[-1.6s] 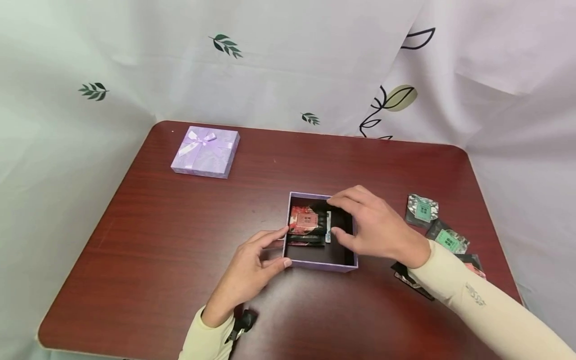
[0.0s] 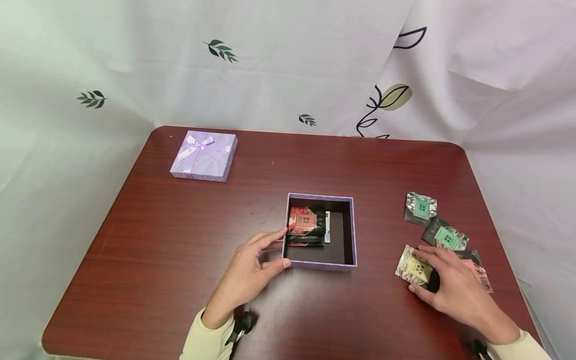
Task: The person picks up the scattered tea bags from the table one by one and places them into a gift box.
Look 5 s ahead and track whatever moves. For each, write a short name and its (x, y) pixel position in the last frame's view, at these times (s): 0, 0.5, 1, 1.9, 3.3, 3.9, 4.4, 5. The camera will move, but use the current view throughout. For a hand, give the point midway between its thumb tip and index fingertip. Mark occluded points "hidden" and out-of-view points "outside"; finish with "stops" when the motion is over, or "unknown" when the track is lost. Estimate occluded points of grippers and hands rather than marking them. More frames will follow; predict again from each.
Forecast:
yellow-label tea bag: (417, 267) (417, 267) (416, 266) (399, 236) (320, 221) (304, 223) stops
right hand: (411, 273) (411, 272) (413, 271) (396, 238) (314, 223) (299, 227) (297, 227) (304, 227)

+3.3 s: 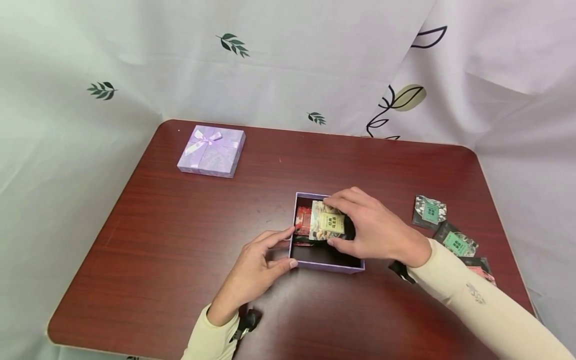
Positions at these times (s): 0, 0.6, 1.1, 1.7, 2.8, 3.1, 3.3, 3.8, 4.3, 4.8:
yellow-label tea bag: (329, 222) (312, 223) (310, 224) (313, 221) (321, 227) stops
right hand: (323, 224) (307, 227) (305, 227) (313, 227) (420, 206) (430, 212) (430, 215) stops

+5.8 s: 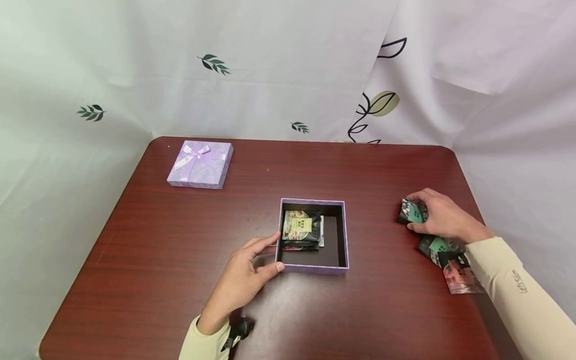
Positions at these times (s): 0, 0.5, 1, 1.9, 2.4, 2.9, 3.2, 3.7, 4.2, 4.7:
teal-label tea bag: (413, 212) (408, 208) (388, 203) (325, 216) (300, 222) stops
right hand: (408, 213) (401, 209) (380, 204) (315, 215) (293, 222) (287, 229) (288, 232) (291, 233) (340, 229) (405, 241)

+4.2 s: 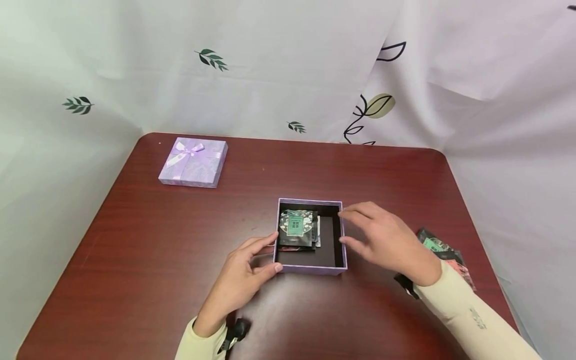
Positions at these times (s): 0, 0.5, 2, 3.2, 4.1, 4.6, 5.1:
pink-label tea bag: (459, 270) hidden (451, 269) (412, 231) (332, 214) (307, 225) (296, 234)
right hand: (338, 230) (401, 241) (454, 275) (417, 235) (335, 216) (309, 229) (297, 232)

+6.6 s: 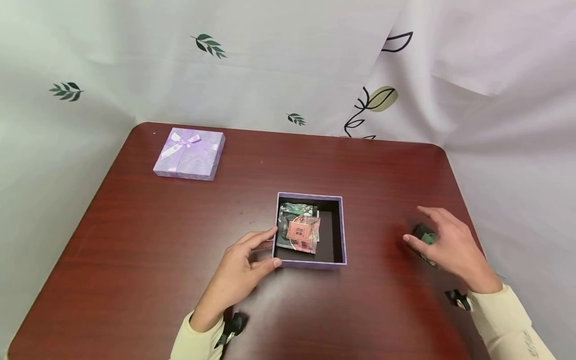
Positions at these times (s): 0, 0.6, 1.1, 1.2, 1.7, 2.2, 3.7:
green-label tea bag: (425, 240) (430, 244) (428, 244) (427, 245) (426, 246) (420, 242) (341, 213)
right hand: (411, 224) (422, 243) (423, 244) (423, 245) (422, 247) (414, 241) (330, 210)

